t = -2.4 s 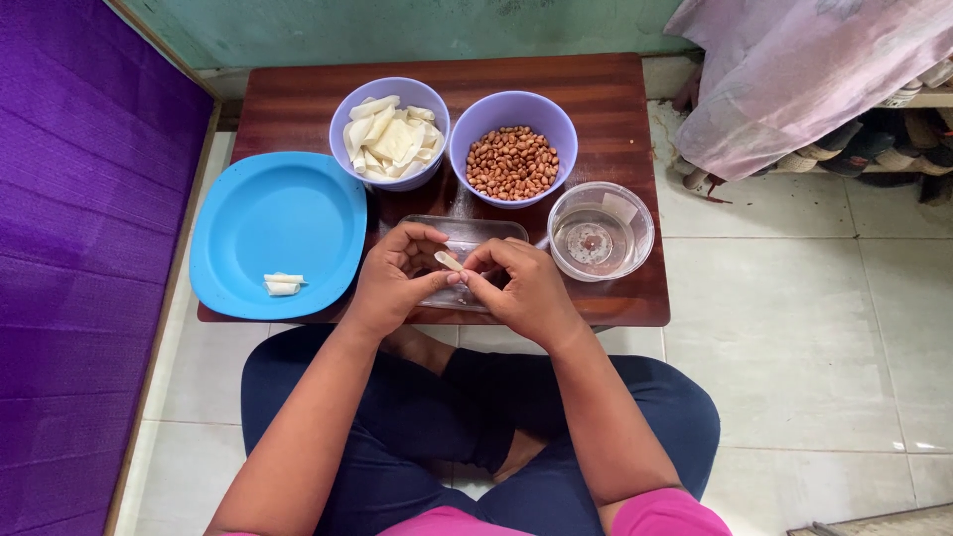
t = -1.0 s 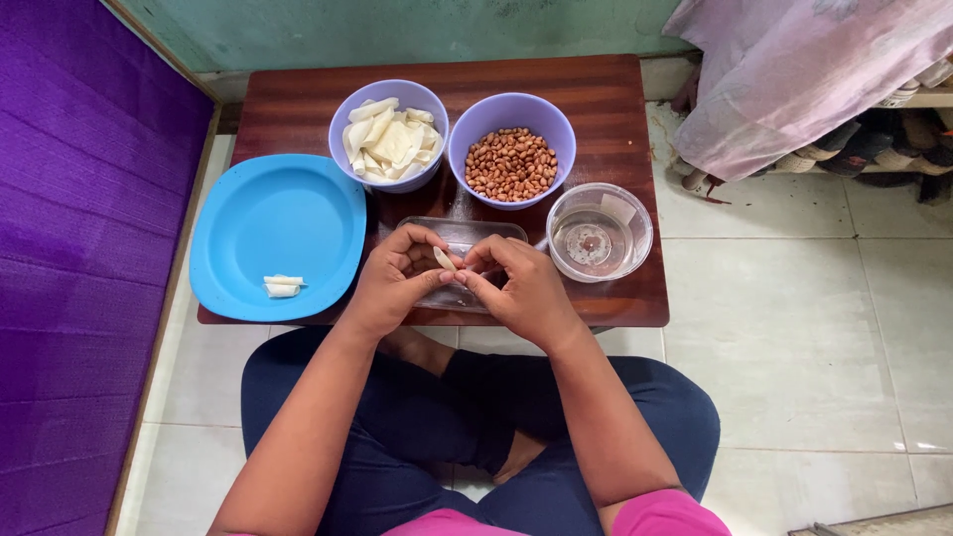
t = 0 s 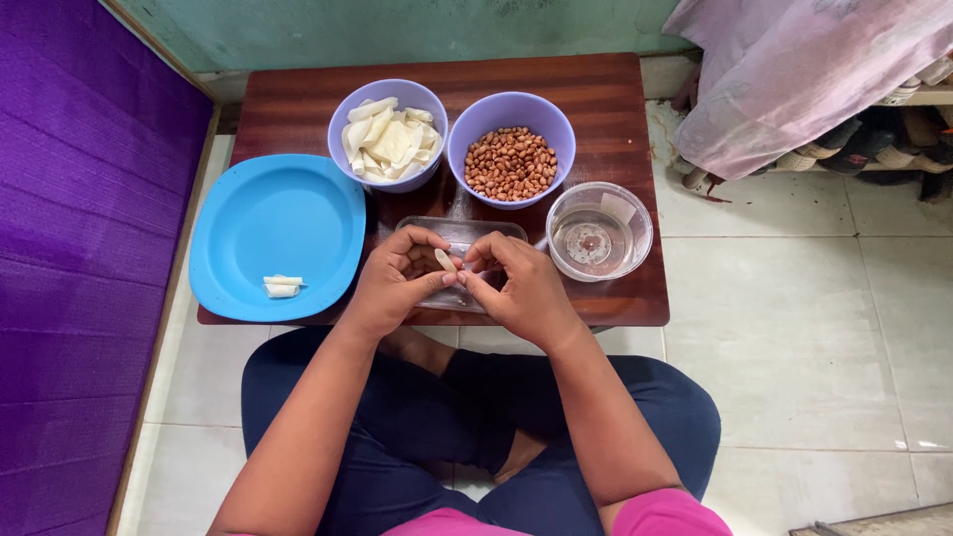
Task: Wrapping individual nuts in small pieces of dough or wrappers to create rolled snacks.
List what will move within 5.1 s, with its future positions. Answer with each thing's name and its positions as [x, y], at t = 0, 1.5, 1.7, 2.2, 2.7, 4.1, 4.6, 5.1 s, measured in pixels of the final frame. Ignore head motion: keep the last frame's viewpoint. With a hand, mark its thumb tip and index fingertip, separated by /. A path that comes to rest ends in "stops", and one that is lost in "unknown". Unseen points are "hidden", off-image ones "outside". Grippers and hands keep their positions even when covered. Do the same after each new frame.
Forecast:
right hand: [458, 278]/[468, 267] [462, 273]/[465, 245] [463, 274]/[464, 245] [462, 273]/[462, 242] [460, 275]/[460, 228] [461, 276]/[465, 270] stops

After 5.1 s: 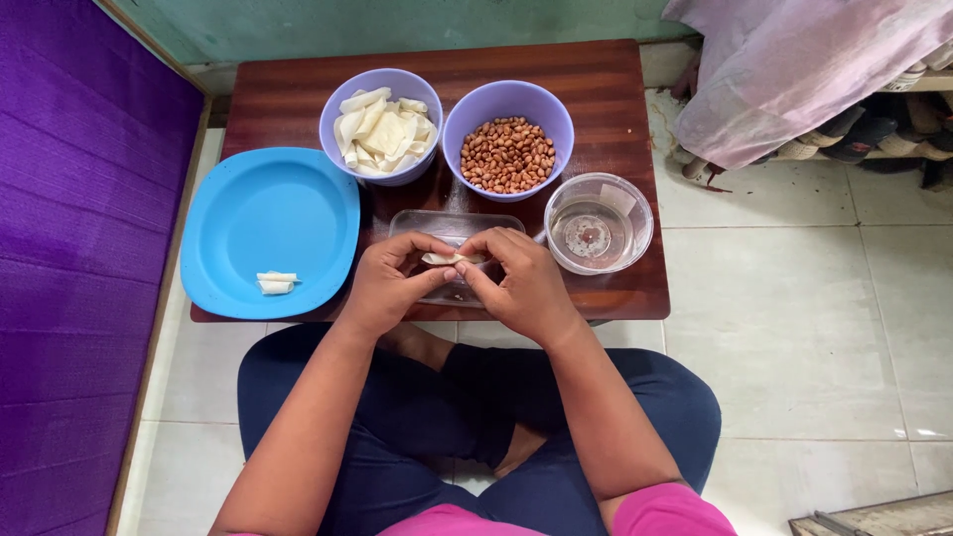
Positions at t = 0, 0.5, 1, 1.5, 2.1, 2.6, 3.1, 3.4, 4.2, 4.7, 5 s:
left hand: [459, 279]/[456, 255] [460, 273]/[455, 249] [459, 271]/[455, 252] [447, 264]/[441, 249] [435, 253]/[426, 247] [441, 257]/[430, 246] [443, 261]/[431, 245] [444, 264]/[429, 246] [444, 264]/[430, 247] [445, 263]/[437, 245] [447, 262]/[438, 242]

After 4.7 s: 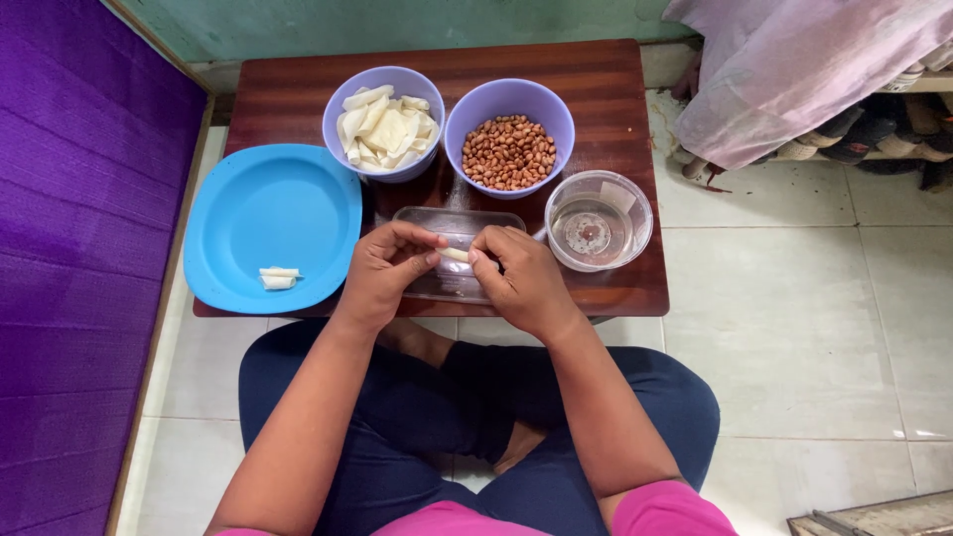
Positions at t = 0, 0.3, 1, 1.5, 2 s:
left hand: [445, 258]/[437, 239] [447, 256]/[439, 236] [459, 270]/[449, 221] [460, 266]/[454, 231] [454, 269]/[449, 235]
right hand: [469, 251]/[478, 265] [469, 252]/[478, 265] [471, 248]/[475, 257] [462, 250]/[466, 253] [461, 258]/[466, 246]

